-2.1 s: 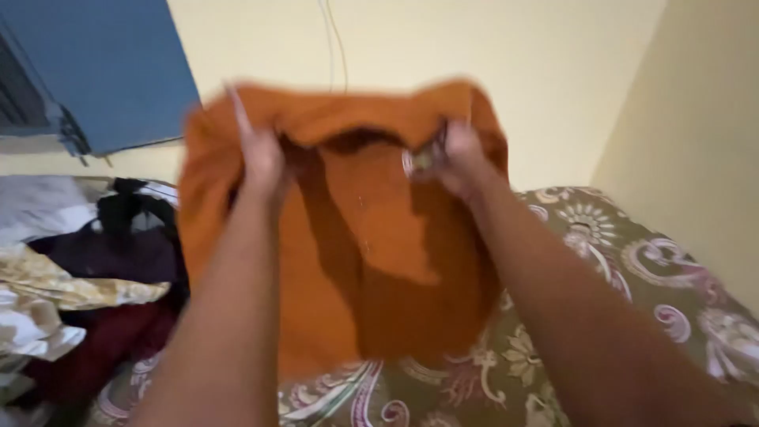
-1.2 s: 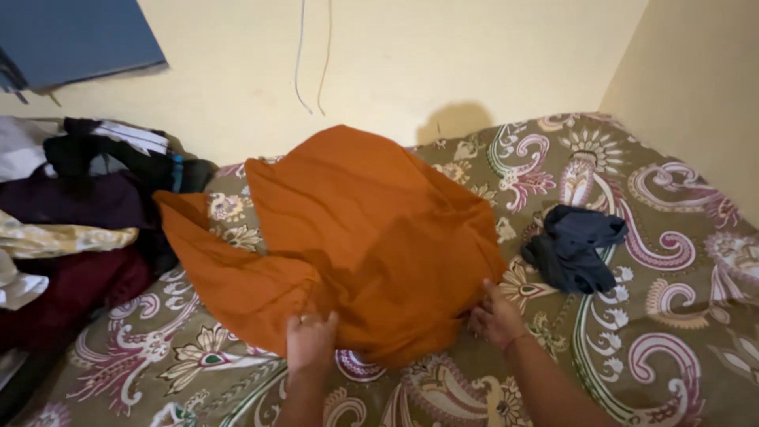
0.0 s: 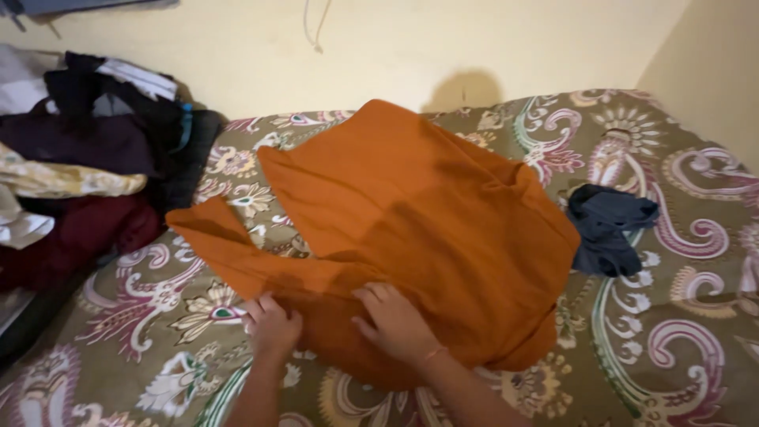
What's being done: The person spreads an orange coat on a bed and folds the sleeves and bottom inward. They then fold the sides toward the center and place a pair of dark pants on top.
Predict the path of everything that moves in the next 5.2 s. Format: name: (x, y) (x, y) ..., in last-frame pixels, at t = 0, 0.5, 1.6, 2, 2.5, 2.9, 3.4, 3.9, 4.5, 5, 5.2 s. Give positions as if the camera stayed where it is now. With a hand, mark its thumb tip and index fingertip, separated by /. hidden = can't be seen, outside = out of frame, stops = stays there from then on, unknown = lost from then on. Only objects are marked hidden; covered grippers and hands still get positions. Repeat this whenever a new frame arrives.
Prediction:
orange coat: (409, 231) (401, 236) (386, 237) (401, 236) (393, 234) (374, 228) (378, 236) (377, 227) (382, 223) (389, 223) (389, 221)
left hand: (298, 307)/(269, 292) (273, 275)/(286, 268) (100, 387)/(29, 378) outside outside outside outside outside outside outside outside
right hand: (358, 320)/(358, 289) (340, 337)/(338, 307) (362, 359)/(343, 324) (344, 390)/(328, 343) (354, 382)/(341, 351) (372, 365)/(364, 325) (373, 340)/(379, 338) (276, 406)/(261, 365) (293, 378)/(292, 366) (304, 364)/(296, 337) (307, 346)/(303, 318)

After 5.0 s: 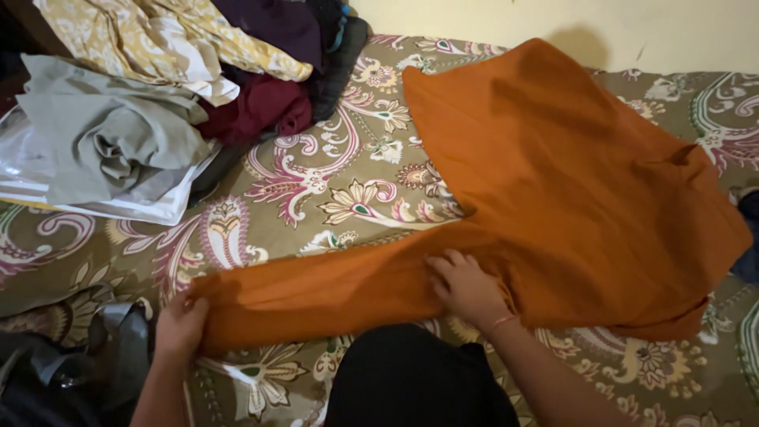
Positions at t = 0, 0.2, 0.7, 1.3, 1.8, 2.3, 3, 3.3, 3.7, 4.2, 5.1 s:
orange coat: (562, 176) (572, 173) (568, 170) (584, 174) (572, 190) (573, 187) (574, 188) (572, 191) (581, 196) (587, 208) (637, 232)
left hand: (204, 298)/(194, 284) (222, 283)/(225, 283) (243, 281)/(212, 255) (311, 317)/(319, 279) (294, 354)/(300, 341) (316, 356)/(317, 295) (317, 298)/(317, 267) (323, 347)/(316, 289) (313, 320)/(323, 280) (546, 351)/(557, 277) (739, 393)/(738, 353)
right hand: (435, 282)/(432, 256) (444, 267)/(444, 242) (448, 279)/(451, 244) (508, 310)/(512, 280) (504, 338)/(496, 317) (498, 334)/(492, 326) (469, 304)/(471, 268) (482, 328)/(484, 288) (563, 324)/(578, 296) (618, 332)/(655, 337) outside

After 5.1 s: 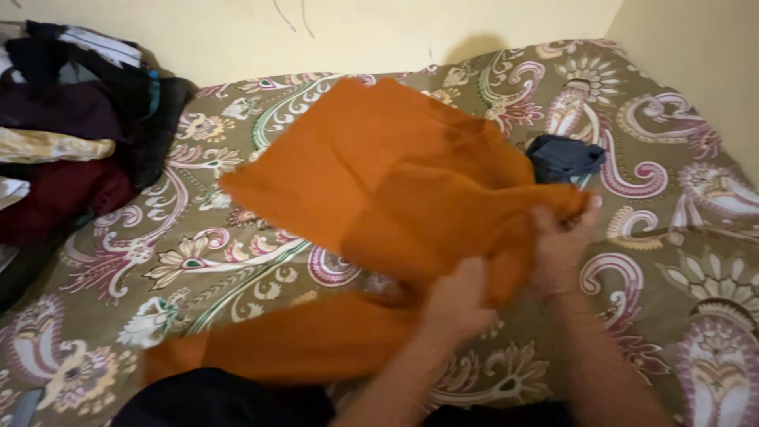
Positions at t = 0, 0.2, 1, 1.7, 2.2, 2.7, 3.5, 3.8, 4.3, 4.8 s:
orange coat: (397, 202) (480, 220) (466, 224) (454, 227) (461, 230) (463, 230) (468, 237) (472, 244) (486, 234) (481, 226)
left hand: (491, 302)/(483, 271) (692, 349)/(638, 288) (279, 274)/(266, 262) (286, 272)/(280, 278) (293, 278)/(288, 290) (305, 268)/(284, 229) (389, 390)/(382, 344) (374, 367)/(381, 346) (431, 236)/(434, 214) (461, 279)/(464, 249)
right hand: (535, 210)/(589, 186) (692, 197)/(743, 164) (376, 329)/(375, 286) (381, 319)/(371, 285) (496, 326)/(490, 275) (497, 327)/(472, 288) (445, 336)/(441, 315) (426, 401)/(425, 359) (499, 282)/(509, 283) (636, 188)/(675, 160)

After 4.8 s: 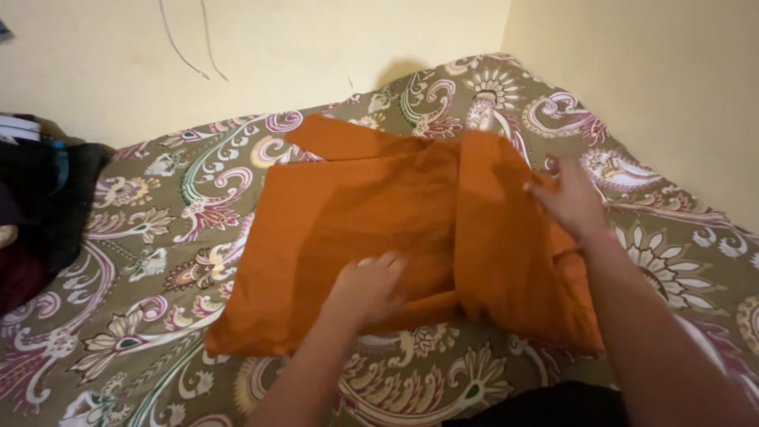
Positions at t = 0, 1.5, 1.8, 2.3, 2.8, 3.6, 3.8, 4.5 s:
orange coat: (409, 243) (398, 207) (403, 216) (398, 206) (385, 245) (395, 249) (395, 252) (406, 252)
left hand: (399, 299)/(397, 269) (288, 267)/(254, 261) (263, 280)/(256, 282) (279, 256)/(275, 255) (239, 306)/(223, 304) (449, 268)/(434, 268) (442, 252)/(443, 254) (364, 235)/(389, 228)
right hand: (531, 184)/(555, 154) (490, 227)/(504, 175) (569, 310)/(555, 255) (545, 234)/(546, 231) (546, 279)/(558, 278) (533, 297)/(554, 301) (511, 237)/(520, 248) (455, 295)/(418, 282)

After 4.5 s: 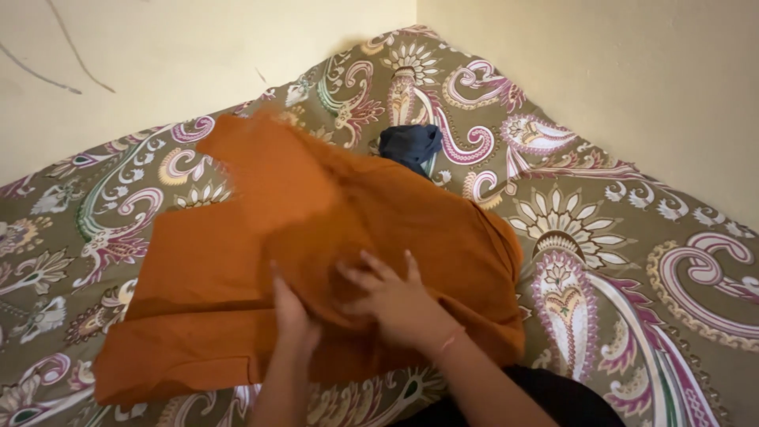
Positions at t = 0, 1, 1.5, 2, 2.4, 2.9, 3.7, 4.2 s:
orange coat: (326, 275) (310, 269) (311, 272) (315, 269) (312, 268) (314, 267) (302, 274) (319, 270)
left hand: (278, 264)/(309, 247) (213, 318)/(191, 306) (199, 355)/(124, 379) (331, 264)/(322, 265) (320, 255)/(313, 261) (359, 299)/(349, 270) (141, 342)/(137, 310) (137, 348)/(114, 350)
right hand: (381, 316)/(342, 308) (429, 322)/(413, 299) (429, 348)/(422, 307) (410, 332)/(402, 311) (425, 340)/(416, 322) (368, 305)/(357, 279) (330, 327)/(323, 286) (336, 315)/(352, 283)

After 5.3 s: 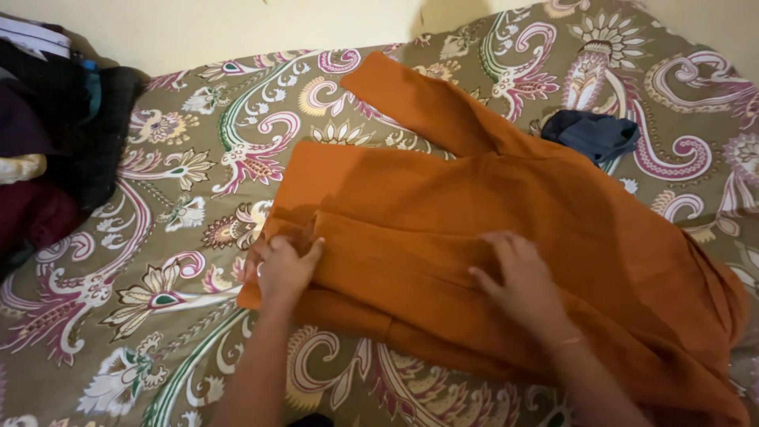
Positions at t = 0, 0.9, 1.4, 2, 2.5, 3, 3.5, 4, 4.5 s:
orange coat: (460, 240) (463, 255) (466, 255) (460, 253) (460, 253) (479, 259) (483, 262) (494, 260) (476, 250)
left hand: (321, 243)/(287, 240) (287, 283)/(263, 281) (273, 265)/(271, 251) (369, 262)/(363, 224) (382, 282)/(367, 248) (579, 348)/(600, 320) (575, 318)/(568, 314) (589, 301)/(571, 278) (535, 295)/(502, 256)
right hand: (474, 271)/(485, 236) (444, 318)/(450, 274) (491, 282)/(499, 267) (436, 295)/(440, 252) (460, 300)/(462, 260) (634, 398)/(623, 345) (700, 420)/(715, 398) outside/(742, 416) (607, 364)/(582, 314)

